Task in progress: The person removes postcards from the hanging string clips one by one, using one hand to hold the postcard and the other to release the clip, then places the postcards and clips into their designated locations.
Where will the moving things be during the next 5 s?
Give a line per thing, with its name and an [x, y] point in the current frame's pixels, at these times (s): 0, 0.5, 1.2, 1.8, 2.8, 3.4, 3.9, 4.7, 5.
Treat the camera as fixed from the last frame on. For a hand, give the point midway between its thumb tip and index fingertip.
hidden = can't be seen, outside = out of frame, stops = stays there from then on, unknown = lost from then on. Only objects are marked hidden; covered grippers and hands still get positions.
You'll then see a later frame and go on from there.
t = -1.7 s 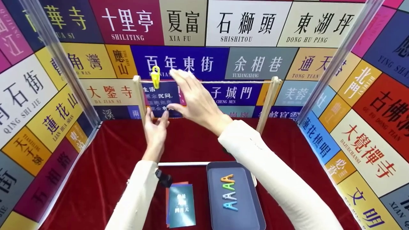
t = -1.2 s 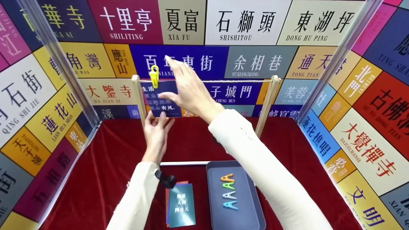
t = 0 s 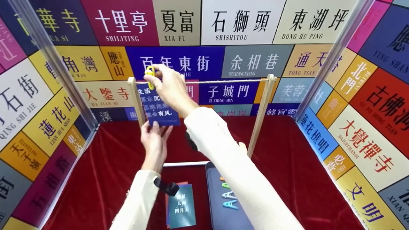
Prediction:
dark blue postcard with white Chinese text: [159, 107] [158, 107] [159, 106] [161, 107] [161, 112] [163, 116] [163, 121] [166, 128] [167, 131]
yellow clothespin: [150, 77] [150, 79] [154, 79] [158, 75] [161, 76] [169, 77] [175, 83] [187, 94] [191, 100]
left hand: [159, 117] [159, 119] [159, 119] [159, 121] [159, 126] [161, 130] [160, 134] [161, 141] [162, 144]
right hand: [152, 68] [152, 73] [156, 72] [160, 68] [164, 69] [174, 70] [180, 73] [195, 86] [201, 94]

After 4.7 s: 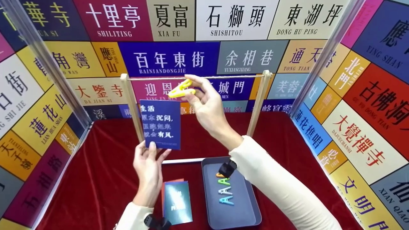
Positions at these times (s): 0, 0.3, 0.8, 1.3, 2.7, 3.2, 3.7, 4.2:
dark blue postcard with white Chinese text: [161, 125] [162, 128] [162, 134] [160, 139] [161, 164] [163, 177] [166, 186] [168, 194]
yellow clothespin: [181, 90] [186, 96] [192, 107] [198, 121] [211, 157] [217, 172] [222, 182] [225, 191]
left hand: [156, 138] [157, 141] [156, 147] [154, 152] [155, 178] [158, 191] [162, 199] [164, 205]
right hand: [190, 82] [195, 90] [202, 101] [207, 115] [219, 153] [224, 168] [230, 178] [232, 188]

